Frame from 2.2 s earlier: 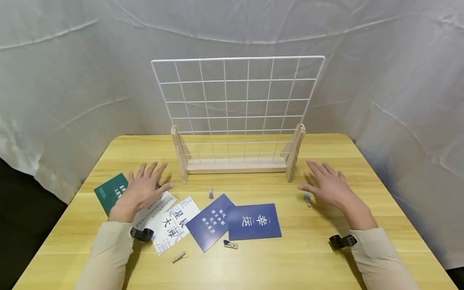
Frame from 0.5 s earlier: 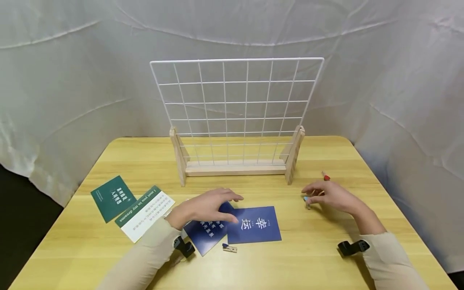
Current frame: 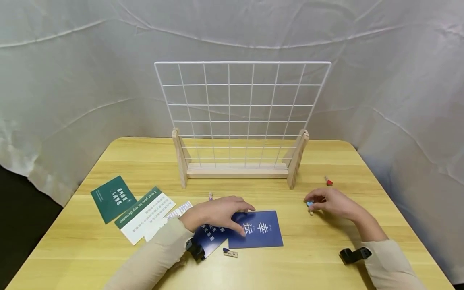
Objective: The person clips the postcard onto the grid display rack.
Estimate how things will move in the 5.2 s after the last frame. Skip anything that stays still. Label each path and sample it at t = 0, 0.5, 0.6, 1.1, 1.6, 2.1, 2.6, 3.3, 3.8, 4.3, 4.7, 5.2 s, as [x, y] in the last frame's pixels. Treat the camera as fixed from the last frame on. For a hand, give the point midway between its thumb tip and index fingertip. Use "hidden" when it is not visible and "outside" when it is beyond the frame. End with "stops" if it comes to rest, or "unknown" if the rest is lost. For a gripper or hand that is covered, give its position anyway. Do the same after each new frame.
blue postcard with two large characters: [256, 229] [256, 229] [256, 229] [256, 230] [255, 230] [255, 229] [255, 222] [258, 211] [258, 199] [260, 184] [263, 175] [268, 161]
light blue heart clothespin: [310, 206] [310, 207] [310, 207] [310, 208] [310, 207] [310, 206] [309, 206] [309, 203] [307, 196] [309, 179] [311, 166] [309, 146]
left hand: [252, 222] [253, 224] [254, 225] [253, 225] [253, 224] [254, 213] [252, 204] [248, 199] [246, 193] [247, 181] [248, 172] [253, 160]
right hand: [307, 203] [309, 205] [309, 205] [310, 205] [310, 204] [309, 204] [309, 204] [308, 198] [309, 191] [310, 176] [312, 164] [309, 143]

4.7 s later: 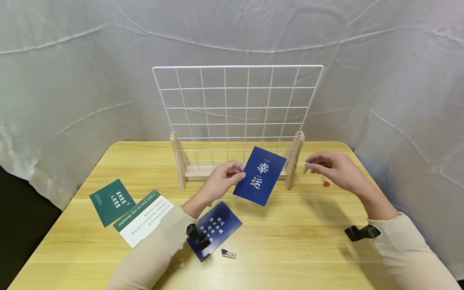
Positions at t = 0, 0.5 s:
blue postcard with two large characters: [260, 176] [264, 161]
light blue heart clothespin: [307, 167] [304, 147]
left hand: [246, 174] [250, 161]
right hand: [308, 165] [304, 144]

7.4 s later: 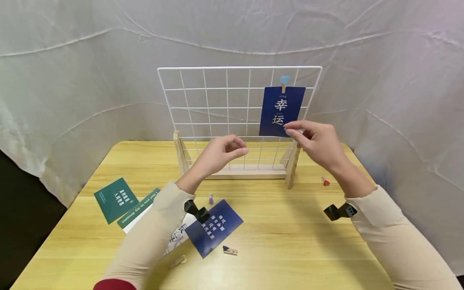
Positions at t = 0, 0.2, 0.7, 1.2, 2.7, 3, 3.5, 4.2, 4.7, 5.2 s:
left hand: [248, 150] [243, 158] [230, 173] [227, 186] [227, 206] [226, 208] [225, 209] [225, 211] [226, 210] [228, 207]
right hand: [288, 130] [280, 143] [263, 171] [251, 200] [227, 253] [226, 255] [226, 253] stops

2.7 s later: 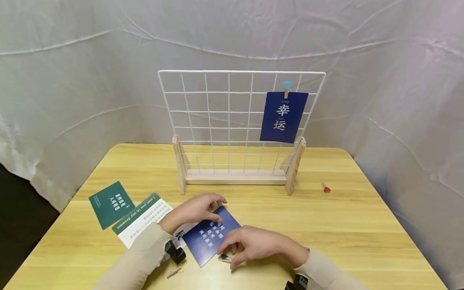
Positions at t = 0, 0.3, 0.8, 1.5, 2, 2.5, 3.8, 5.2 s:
blue postcard with four lines of text: [212, 235] [212, 236] [212, 235] [212, 236] [212, 236] [212, 234] [213, 226] [218, 212]
dark blue heart clothespin: [226, 259] [226, 259] [226, 258] [227, 258] [227, 258] [228, 257] [231, 248] [248, 210]
left hand: [226, 211] [225, 214] [224, 215] [224, 216] [225, 216] [227, 213] [228, 202] [220, 187]
right hand: [226, 261] [225, 264] [225, 261] [226, 261] [226, 259] [227, 259] [228, 250] [246, 209]

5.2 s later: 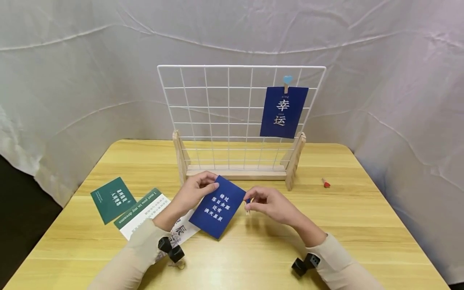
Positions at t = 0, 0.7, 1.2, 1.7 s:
blue postcard with four lines of text: [218, 207] [226, 196] [233, 186] [237, 172]
dark blue heart clothespin: [248, 205] [256, 182] [253, 174] [248, 159]
left hand: [220, 183] [224, 174] [229, 165] [230, 151]
right hand: [246, 204] [252, 182] [252, 169] [249, 156]

